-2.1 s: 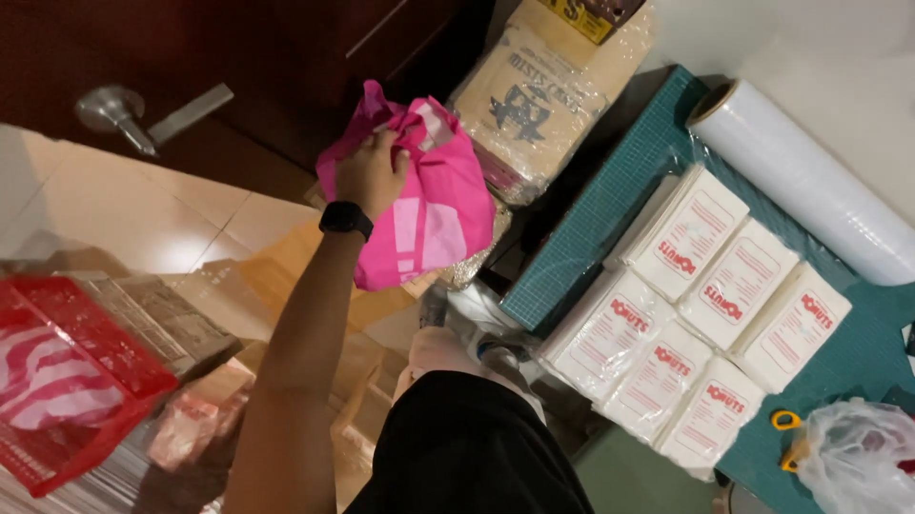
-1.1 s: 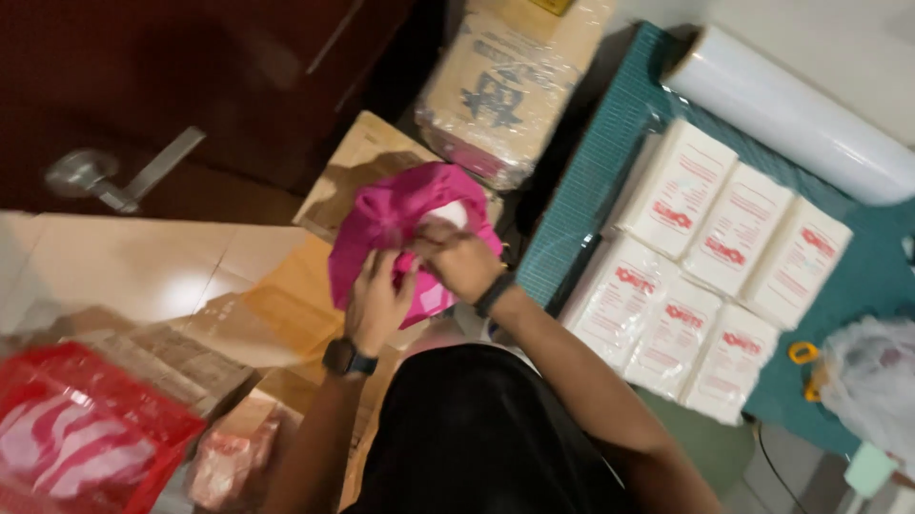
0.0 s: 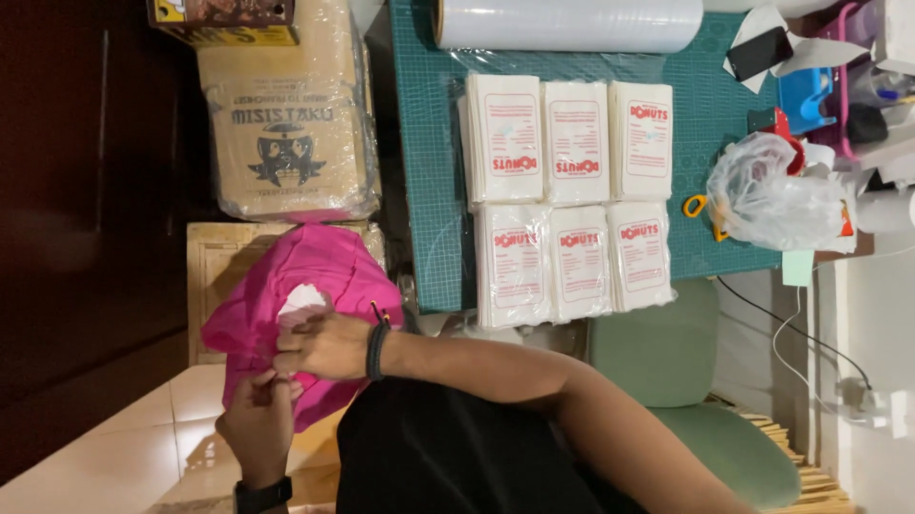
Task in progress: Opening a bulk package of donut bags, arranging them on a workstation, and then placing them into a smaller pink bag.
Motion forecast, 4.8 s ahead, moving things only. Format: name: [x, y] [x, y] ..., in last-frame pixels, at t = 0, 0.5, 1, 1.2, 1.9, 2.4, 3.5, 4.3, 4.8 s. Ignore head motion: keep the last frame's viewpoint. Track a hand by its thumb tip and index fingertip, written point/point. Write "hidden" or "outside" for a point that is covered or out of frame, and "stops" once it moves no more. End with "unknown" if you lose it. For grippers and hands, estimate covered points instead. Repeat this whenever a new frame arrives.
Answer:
pink fabric tote bag: [303, 317] [306, 314] [309, 318] [312, 318] [316, 325] [292, 342] [318, 333] [333, 322] [341, 330]
left hand: [279, 373]/[281, 374] [286, 379]/[278, 359] [283, 373]/[277, 362] [279, 370]/[275, 364] [290, 380]/[287, 389] [276, 366]/[273, 362] [284, 369]/[286, 351] [292, 364]/[277, 357] [296, 361]/[282, 347]
right hand: [290, 358]/[293, 368] [297, 360]/[287, 366] [311, 363]/[296, 369] [305, 387]/[294, 358] [305, 365]/[300, 370] [298, 326]/[290, 329] [559, 191]/[569, 168] [569, 255]/[566, 238] [533, 318]/[533, 287]

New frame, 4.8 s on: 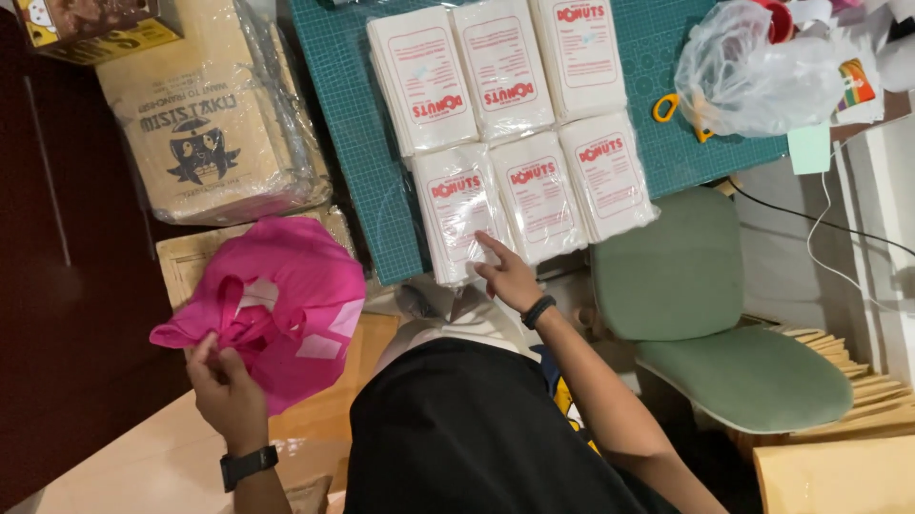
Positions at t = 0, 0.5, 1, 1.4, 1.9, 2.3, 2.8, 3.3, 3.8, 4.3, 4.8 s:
pink fabric tote bag: [272, 311] [269, 315] [269, 312] [259, 313] [260, 314] [261, 317] [252, 326] stops
left hand: [223, 348]/[213, 337] [230, 366]/[227, 344] [246, 373]/[258, 359] [244, 365]/[215, 360] [231, 357]/[226, 354] [234, 357]/[212, 364] [198, 370]/[175, 375] [191, 399]/[184, 372] [189, 411]/[191, 400] [176, 414]/[162, 387] [160, 402]/[145, 384]
right hand: [477, 264]/[476, 232] [536, 241]/[561, 206] [408, 290]/[385, 255] [362, 332]/[335, 317] [410, 304]/[399, 291] [435, 299]/[424, 286] [433, 297]/[422, 284] [435, 296]/[424, 284] [446, 252]/[445, 214] [491, 194]/[513, 141] [562, 166]/[604, 122]

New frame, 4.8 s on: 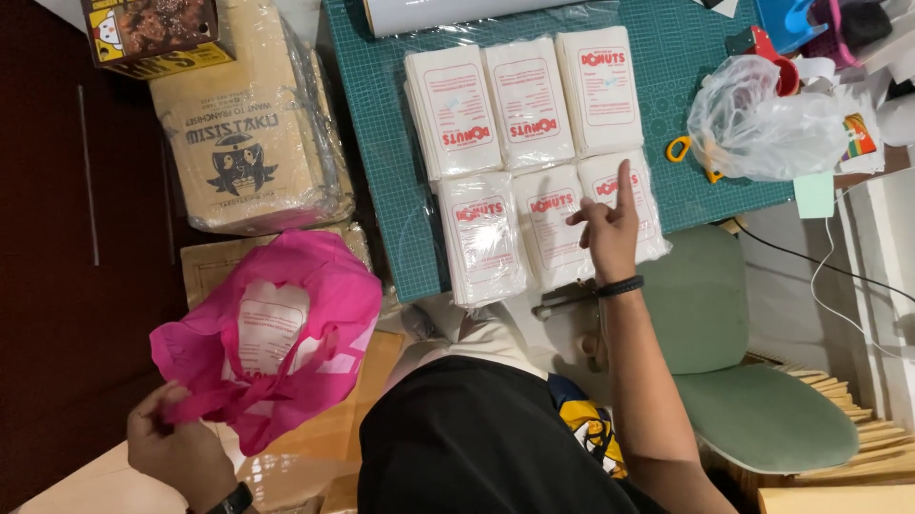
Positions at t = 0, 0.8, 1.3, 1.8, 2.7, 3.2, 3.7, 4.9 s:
left hand: [187, 406]/[176, 387] [137, 422]/[145, 388] [74, 432]/[117, 389] [91, 419]/[117, 392] [108, 416]/[127, 395] [125, 409]/[136, 391] [74, 430]/[101, 411] [107, 397]/[112, 385]
right hand: [588, 201]/[629, 163] [547, 250]/[550, 253] [594, 238]/[600, 244] [583, 242]/[589, 247] [574, 245]/[579, 250] [450, 227]/[453, 191] [456, 190]/[461, 143] [562, 250]/[565, 251]

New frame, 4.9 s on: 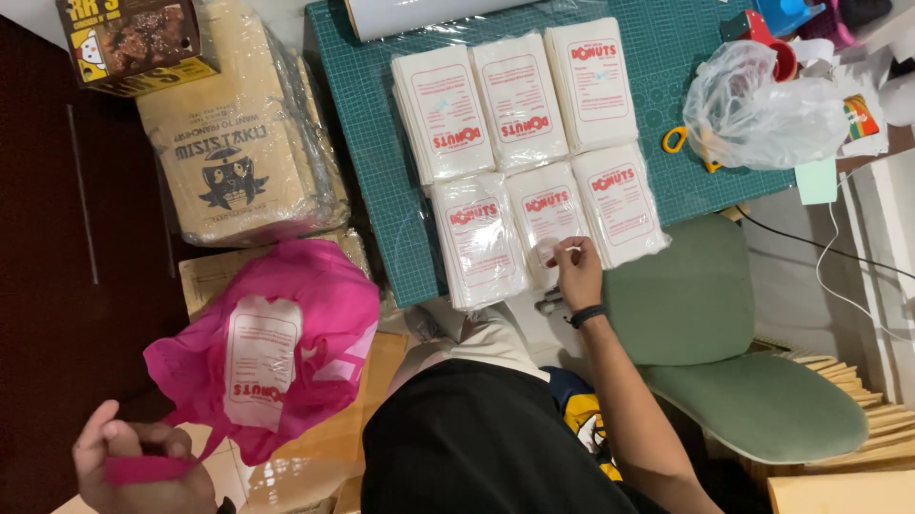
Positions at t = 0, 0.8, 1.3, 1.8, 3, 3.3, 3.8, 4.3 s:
left hand: [104, 421]/[110, 407] [141, 416]/[140, 398] [155, 429]/[164, 411] [165, 392]/[179, 377] [175, 395]/[180, 383] [183, 384]/[183, 372] [189, 392]/[191, 378] [195, 398]/[195, 386]
right hand: [559, 248]/[562, 250] [480, 275]/[483, 249] [379, 244]/[382, 199] [426, 209]/[441, 172] [518, 156]/[526, 133] [538, 145]/[546, 120] [591, 138]/[607, 112] [491, 262]/[481, 235]

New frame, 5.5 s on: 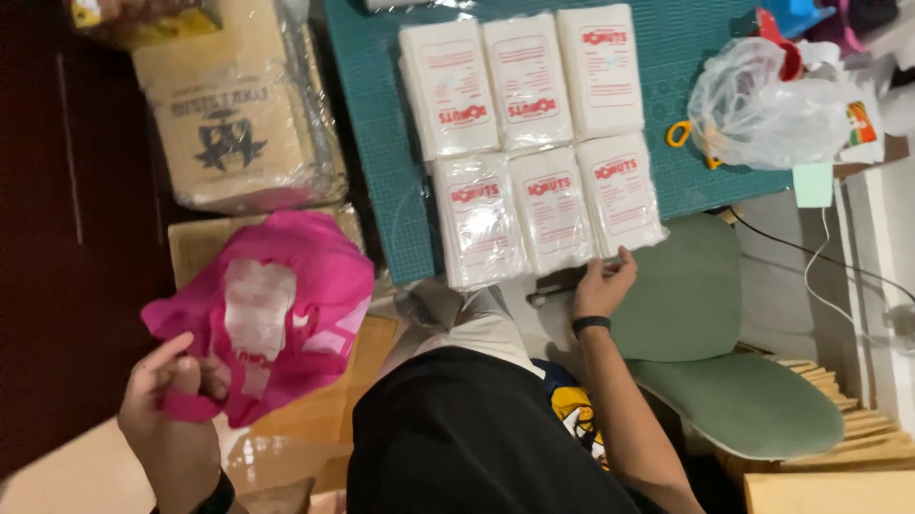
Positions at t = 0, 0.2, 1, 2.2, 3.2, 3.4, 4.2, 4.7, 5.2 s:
wrapped pack of white donut bags: [259, 311] [259, 311] [259, 311] [272, 320] [396, 317] [553, 226] [558, 203] stops
wrapped pack of white donut bags: hidden hidden hidden hidden [247, 321] [247, 321] [272, 322] [311, 309] [380, 296]
left hand: [193, 357]/[185, 340] [176, 383]/[172, 365] [160, 427]/[187, 402] [277, 338]/[232, 284] [371, 353]/[368, 311] [257, 327]/[241, 313] [297, 350]/[273, 321] [351, 348]/[326, 330] [274, 360]/[238, 358]
right hand: [600, 261]/[624, 248] [525, 262]/[529, 249] [318, 350]/[322, 338] [377, 352]/[380, 345] [411, 323]/[414, 275] [548, 234]/[558, 201] [514, 223]/[528, 203] [310, 318]/[338, 290] [395, 308]/[398, 285]

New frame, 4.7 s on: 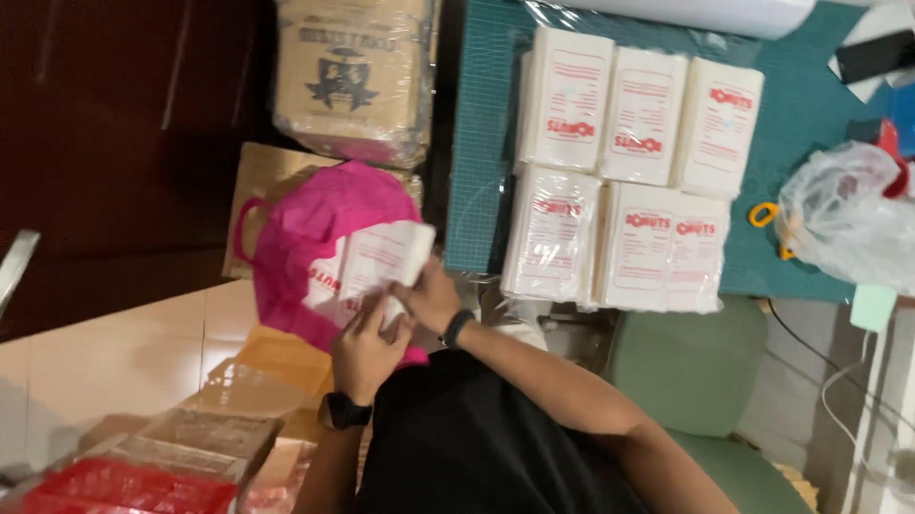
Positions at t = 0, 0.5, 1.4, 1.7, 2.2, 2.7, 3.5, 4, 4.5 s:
pink fabric tote bag: [332, 260] [329, 246] [359, 246] [358, 246] [361, 249] [358, 243] [357, 243] [359, 244] [352, 251]
wrapped pack of white donut bags: [383, 268] [456, 279] [701, 254] [695, 255] [703, 257] stops
left hand: [407, 318]/[392, 294] [318, 303]/[284, 289] [342, 306]/[302, 289] [341, 306]/[303, 286] [344, 302]/[298, 286] [341, 301]/[297, 287] [335, 300]/[308, 283] [337, 296]/[306, 279] [334, 303]/[286, 296]
right hand: [383, 278]/[411, 259] [471, 297]/[478, 275] [719, 251]/[754, 234] [711, 254]/[748, 234] [599, 173]/[609, 147] [676, 150]/[693, 139] [664, 234]/[673, 220] [667, 235]/[664, 225] [650, 244]/[652, 231]

